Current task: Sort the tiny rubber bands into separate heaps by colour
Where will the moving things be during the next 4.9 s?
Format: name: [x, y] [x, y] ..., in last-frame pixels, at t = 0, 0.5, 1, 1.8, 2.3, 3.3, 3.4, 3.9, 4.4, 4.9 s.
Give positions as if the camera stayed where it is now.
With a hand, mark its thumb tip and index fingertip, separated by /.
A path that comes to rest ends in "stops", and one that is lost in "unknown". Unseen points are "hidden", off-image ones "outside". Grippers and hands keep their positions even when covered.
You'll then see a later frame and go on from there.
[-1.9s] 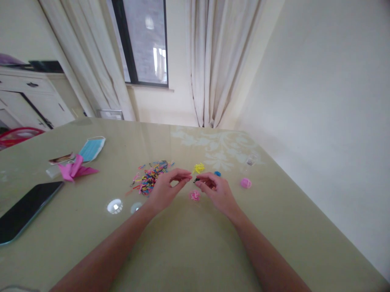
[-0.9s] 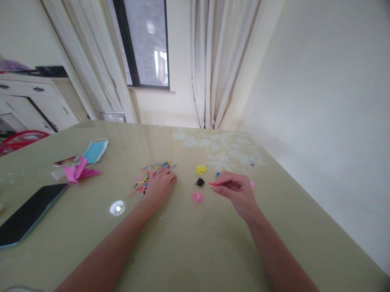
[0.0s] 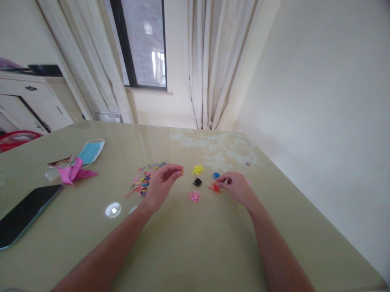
yellow rubber band: [182, 172] [196, 184] [201, 177] [203, 172] hidden hidden hidden hidden hidden hidden
yellow rubber band: hidden hidden hidden hidden [191, 183] [203, 174] [203, 174] hidden hidden hidden
left hand: [182, 172]/[182, 170] [195, 183]/[196, 183] [173, 178]/[173, 174] [169, 170]/[171, 172] [191, 182]/[190, 180] [171, 180]/[173, 182] [171, 180]/[173, 182] [178, 175]/[183, 176] [190, 180]/[190, 176] [191, 182]/[191, 180]
right hand: [216, 183]/[216, 184] [196, 185]/[196, 188] [202, 178]/[200, 178] [205, 172]/[203, 169] [192, 182]/[190, 182] [205, 174]/[203, 174] [205, 174]/[202, 173] [204, 173]/[201, 172] [194, 179]/[191, 180] [193, 182]/[191, 184]

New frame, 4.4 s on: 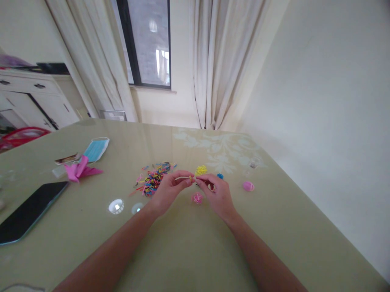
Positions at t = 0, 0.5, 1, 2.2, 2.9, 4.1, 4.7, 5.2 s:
yellow rubber band: [194, 178] [195, 179] [203, 175] hidden hidden hidden hidden hidden
blue rubber band: hidden hidden hidden [193, 181] [206, 175] [220, 166] [221, 175] hidden
blue rubber band: hidden hidden hidden hidden hidden hidden [189, 177] [181, 178]
left hand: [193, 181]/[193, 176] [195, 183]/[194, 181] [173, 178]/[173, 173] [194, 182]/[192, 179] [181, 180]/[183, 175] [175, 179]/[179, 180] [188, 177]/[188, 176] [185, 177]/[183, 175]
right hand: [197, 180]/[195, 180] [197, 183]/[194, 185] [204, 176]/[202, 179] [196, 182]/[194, 183] [209, 174]/[208, 177] [223, 165]/[222, 167] [222, 172]/[221, 175] [218, 169]/[217, 173]

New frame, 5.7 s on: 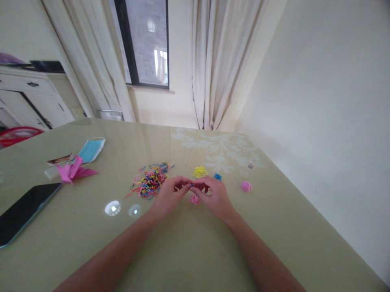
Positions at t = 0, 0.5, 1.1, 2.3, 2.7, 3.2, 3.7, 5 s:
blue rubber band: [191, 186] [216, 173] [216, 175] hidden hidden hidden hidden hidden
blue rubber band: hidden hidden hidden [192, 181] [192, 182] [193, 184] [194, 184] [219, 175]
left hand: [193, 184]/[195, 185] [166, 176]/[165, 173] [165, 168]/[168, 169] [190, 182]/[192, 180] [191, 180]/[191, 182] [192, 178]/[189, 187] [191, 180]/[190, 186] [192, 231]/[192, 226]
right hand: [192, 186]/[192, 187] [219, 172]/[215, 172] [219, 174]/[216, 174] [193, 182]/[191, 185] [196, 182]/[192, 187] [196, 185]/[194, 186] [197, 186]/[196, 185] [220, 175]/[218, 176]

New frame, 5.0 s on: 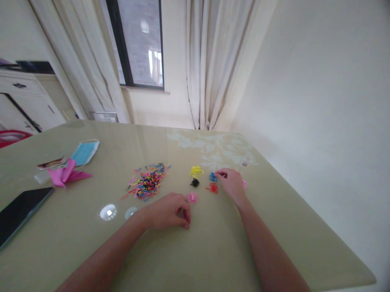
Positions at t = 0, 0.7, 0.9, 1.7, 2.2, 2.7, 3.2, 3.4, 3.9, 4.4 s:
black rubber band: [186, 225] [184, 181] [187, 180] [189, 183] [190, 182] [199, 180] hidden hidden hidden hidden
left hand: [190, 230]/[189, 225] [183, 180]/[183, 178] [184, 179]/[184, 177] [187, 183]/[188, 183] [187, 181]/[185, 183] [191, 178]/[192, 179] [170, 176]/[171, 173] [161, 174]/[161, 176] [163, 163]/[163, 165] [161, 161]/[160, 162]
right hand: [216, 174]/[214, 175] [203, 173]/[199, 176] [191, 186]/[188, 183] [196, 185]/[193, 193] [197, 182]/[194, 190] [203, 173]/[200, 180] [202, 174]/[200, 181] [202, 175]/[200, 183] stops

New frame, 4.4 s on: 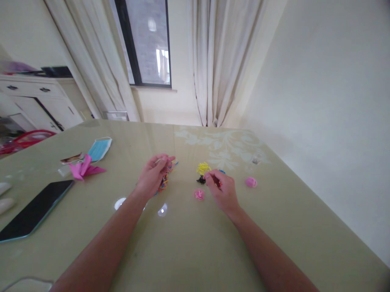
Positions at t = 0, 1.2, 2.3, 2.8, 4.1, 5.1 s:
pink rubber band: [171, 163] [196, 186] [192, 194] stops
yellow rubber band: hidden hidden hidden [185, 171] [209, 175] [206, 164]
left hand: [169, 157]/[168, 159] [196, 183]/[195, 184] [172, 170]/[173, 171] [184, 171]/[185, 171] [170, 173]/[174, 171] [174, 174]/[177, 175]
right hand: [207, 174]/[205, 182] [207, 174]/[206, 181] [205, 174]/[204, 182] [199, 178]/[197, 177] [212, 173]/[210, 174] [205, 170]/[205, 161]

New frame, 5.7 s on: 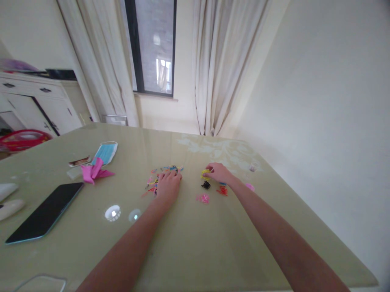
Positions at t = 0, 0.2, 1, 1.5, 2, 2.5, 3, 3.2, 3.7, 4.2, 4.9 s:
red rubber band: hidden hidden hidden hidden [200, 182] [206, 184] [218, 177] [220, 179] [223, 186] [222, 187] hidden
left hand: [178, 180]/[181, 181] [177, 179]/[180, 181] [178, 179]/[180, 181] [181, 171]/[184, 171] [201, 183]/[199, 181] [202, 182]/[200, 180] [176, 179]/[175, 178] [174, 178]/[174, 180] [173, 177]/[173, 179] [175, 175]/[174, 176] [184, 172]/[183, 173]
right hand: [204, 175]/[206, 171] [203, 175]/[205, 171] [201, 172]/[205, 168] [212, 172]/[211, 171] [202, 184]/[200, 181] [208, 184]/[206, 183] [220, 178]/[219, 178] [221, 180]/[220, 180] [226, 185]/[223, 187] [224, 185]/[221, 188] [225, 182]/[222, 186]

